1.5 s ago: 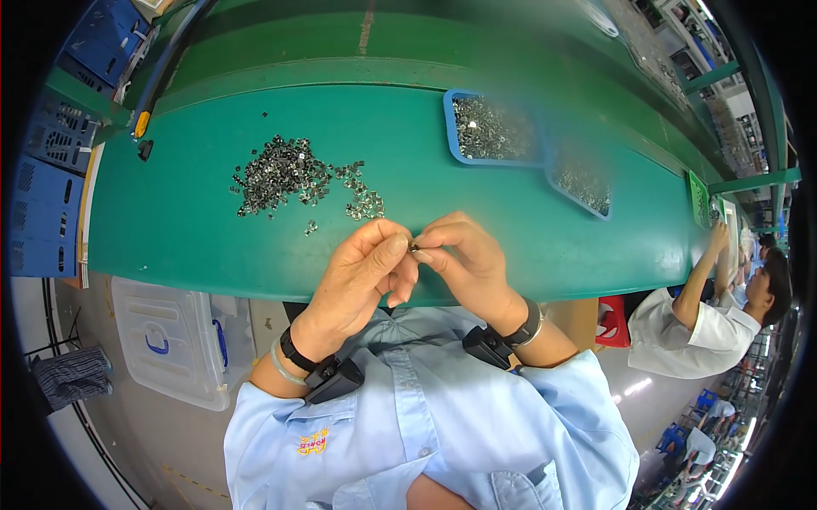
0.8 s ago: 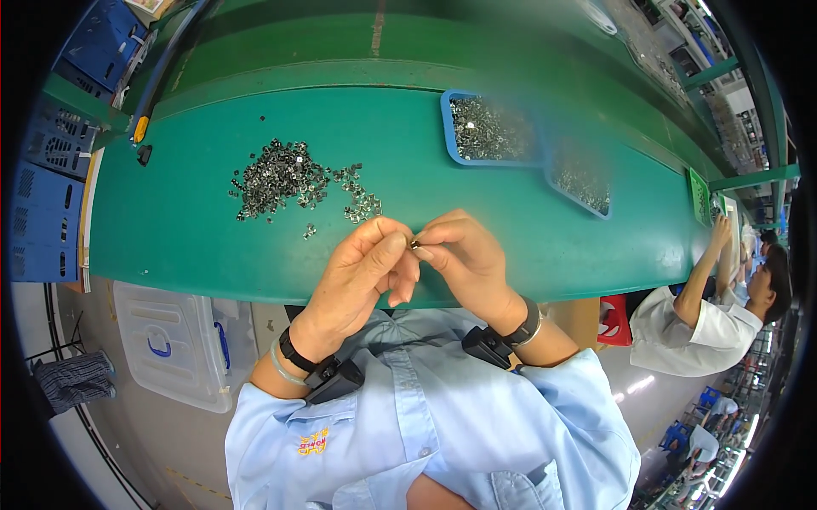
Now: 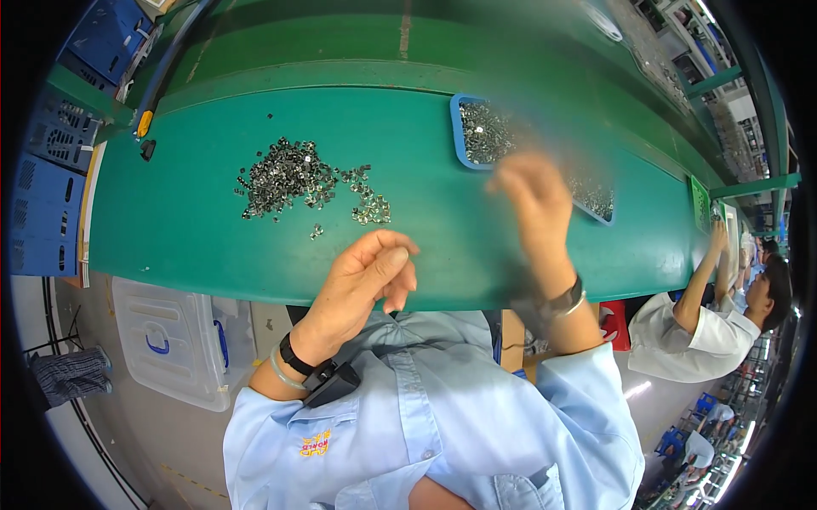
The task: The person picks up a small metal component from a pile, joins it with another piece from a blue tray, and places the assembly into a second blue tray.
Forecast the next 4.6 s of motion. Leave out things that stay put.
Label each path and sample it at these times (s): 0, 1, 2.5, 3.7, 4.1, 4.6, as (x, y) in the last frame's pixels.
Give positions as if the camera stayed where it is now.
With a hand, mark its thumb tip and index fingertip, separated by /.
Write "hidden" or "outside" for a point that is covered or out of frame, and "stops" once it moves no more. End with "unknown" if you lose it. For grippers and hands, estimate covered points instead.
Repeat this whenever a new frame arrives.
left hand: (400, 249)/(413, 252) (374, 245)/(385, 248) (406, 231)/(415, 242) (400, 238)/(409, 246) stops
right hand: (499, 179)/(498, 170) (424, 195)/(425, 186) (421, 247)/(428, 234) (419, 247)/(418, 236) (416, 253)/(416, 236) (422, 250)/(424, 240)

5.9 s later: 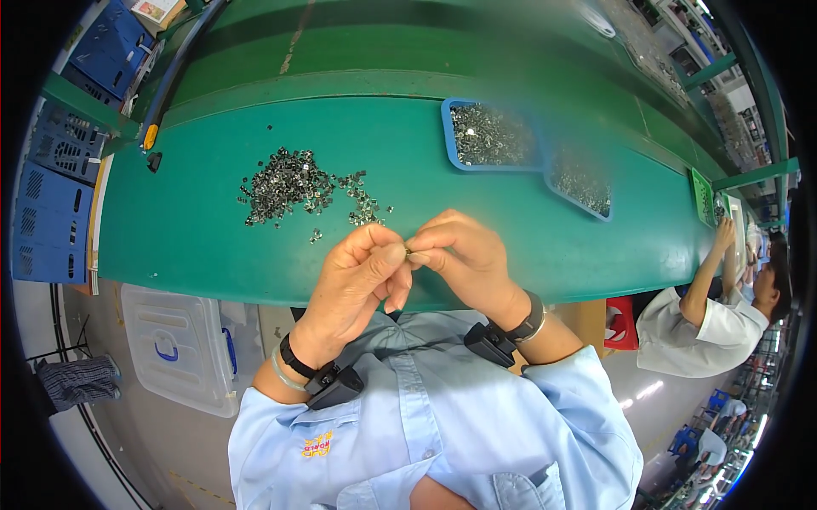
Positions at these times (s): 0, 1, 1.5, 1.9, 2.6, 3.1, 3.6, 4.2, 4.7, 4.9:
small metal component: (389, 209) (391, 212) (398, 241) (407, 244) (407, 249) (403, 249) (405, 248) (405, 254) (421, 233) hidden
left hand: (392, 243)/(401, 255) (345, 238)/(364, 244) (386, 228)/(404, 233) (392, 238)/(409, 246) (394, 246)/(400, 252) (392, 245)/(393, 253) (387, 243)/(396, 249) (392, 247)/(393, 255) (381, 230)/(397, 246) (346, 233)/(362, 242)
right hand: (410, 259)/(411, 249) (401, 219)/(397, 206) (406, 251)/(410, 234) (415, 256)/(419, 243) (415, 257)/(413, 243) (409, 259)/(409, 245) (410, 256)/(413, 243) (409, 258)/(408, 251) (433, 230)/(431, 224) (491, 155)/(494, 147)

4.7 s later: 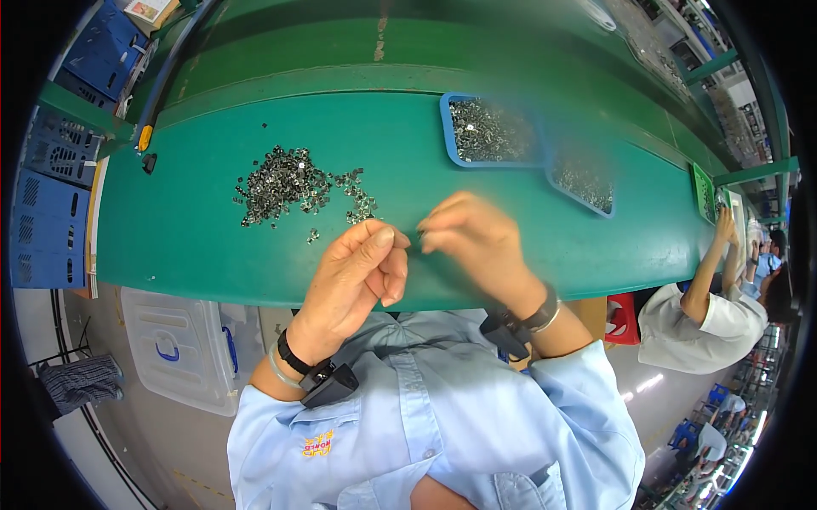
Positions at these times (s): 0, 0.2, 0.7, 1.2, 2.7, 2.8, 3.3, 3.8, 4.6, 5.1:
small metal component: hidden hidden (383, 220) (400, 230) (409, 238) (409, 235) (402, 230) (402, 235) (404, 247) (402, 254)
left hand: (380, 231)/(397, 247) (344, 233)/(361, 242) (329, 244)/(343, 249) (386, 231)/(403, 231) (391, 232)/(406, 233) (395, 233)/(408, 234) (390, 230)/(402, 235) (390, 231)/(398, 235) (387, 242)/(396, 248) (388, 252)/(392, 256)
right hand: (434, 231)/(432, 224) (494, 152)/(496, 144) (395, 227)/(392, 214) (409, 240)/(406, 223) (417, 243)/(418, 232) (418, 243)/(419, 232) (410, 238)/(405, 228) (406, 244)/(404, 230) (408, 254)/(413, 240) (409, 261)/(411, 251)

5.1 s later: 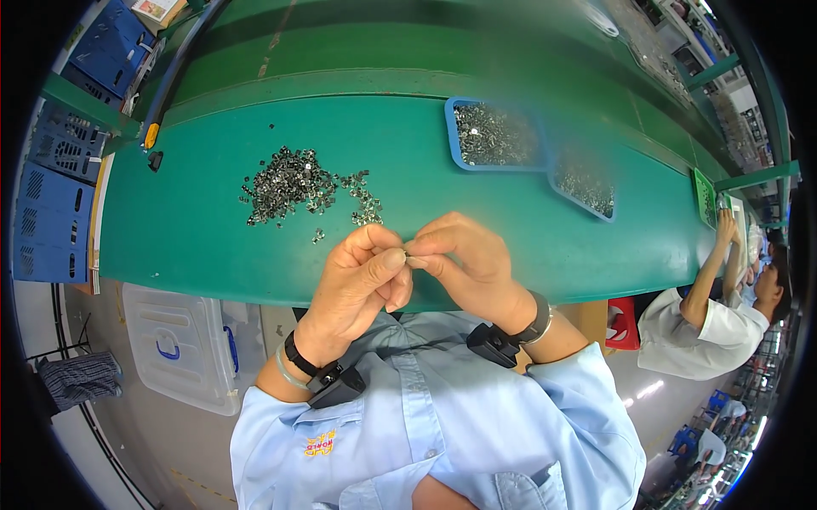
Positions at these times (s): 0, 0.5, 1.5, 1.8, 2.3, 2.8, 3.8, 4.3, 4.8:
small metal component: hidden hidden hidden (382, 205) (402, 231) (405, 236) (405, 242) (409, 241) (402, 251)
left hand: (393, 251)/(396, 256) (391, 237)/(405, 246) (357, 248)/(368, 246) (359, 248)/(372, 245) (388, 227)/(402, 231) (391, 234)/(409, 246) (392, 241)/(400, 247) (396, 240)/(402, 247) (386, 245)/(394, 253)
right hand: (412, 260)/(415, 250) (417, 248)/(417, 238) (420, 190)/(422, 176) (392, 212)/(394, 200) (415, 240)/(412, 227) (416, 244)/(415, 230) (411, 250)/(414, 237) (414, 247)/(417, 235) (410, 257)/(412, 245)

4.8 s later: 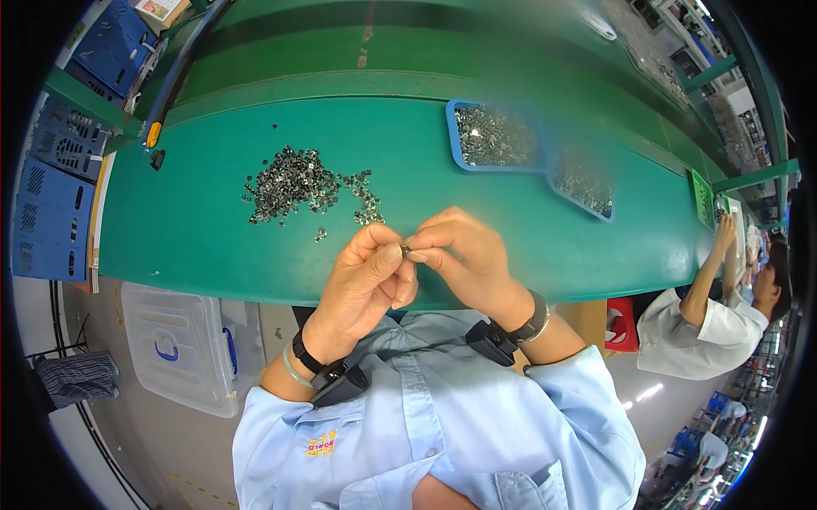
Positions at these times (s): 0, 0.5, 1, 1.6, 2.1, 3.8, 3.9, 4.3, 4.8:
small metal component: hidden hidden hidden hidden (395, 222) (404, 245) (404, 246) (398, 251) (400, 244)
left hand: (389, 242)/(397, 251) (394, 240)/(398, 248) (398, 238)/(408, 243) (361, 249)/(371, 250) (376, 229)/(386, 233) (392, 239)/(402, 249) (390, 240)/(402, 250) (383, 247)/(393, 255) (383, 239)/(399, 248)
right hand: (412, 255)/(415, 243) (411, 254)/(414, 243) (421, 243)/(427, 235) (416, 188)/(413, 176) (408, 226)/(405, 212) (414, 253)/(415, 240) (414, 254)/(415, 242) (407, 261)/(405, 250) (408, 253)/(409, 243)

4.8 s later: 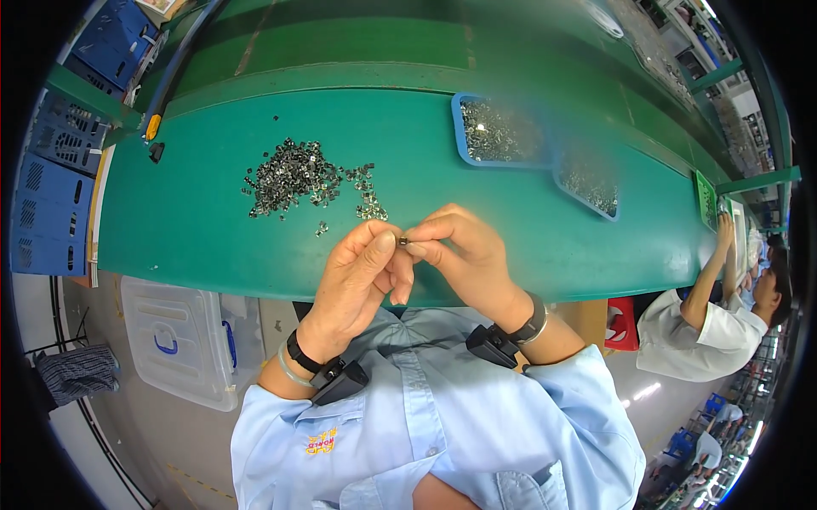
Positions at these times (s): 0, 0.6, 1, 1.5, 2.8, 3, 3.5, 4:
small metal component: hidden hidden hidden (382, 230) (403, 251) (406, 254) (405, 252) (405, 263)
left hand: (386, 234)/(402, 244) (397, 235)/(407, 241) (382, 221)/(397, 219) (335, 230)/(348, 226) (396, 248)/(412, 256) (394, 244)/(408, 252) (389, 246)/(401, 250) (391, 257)/(394, 263)
right hand: (411, 249)/(412, 239) (417, 247)/(418, 237) (489, 178)/(492, 166) (397, 235)/(398, 223) (404, 272)/(411, 250) (405, 266)/(413, 246) (412, 259)/(413, 248) (410, 271)/(413, 260)

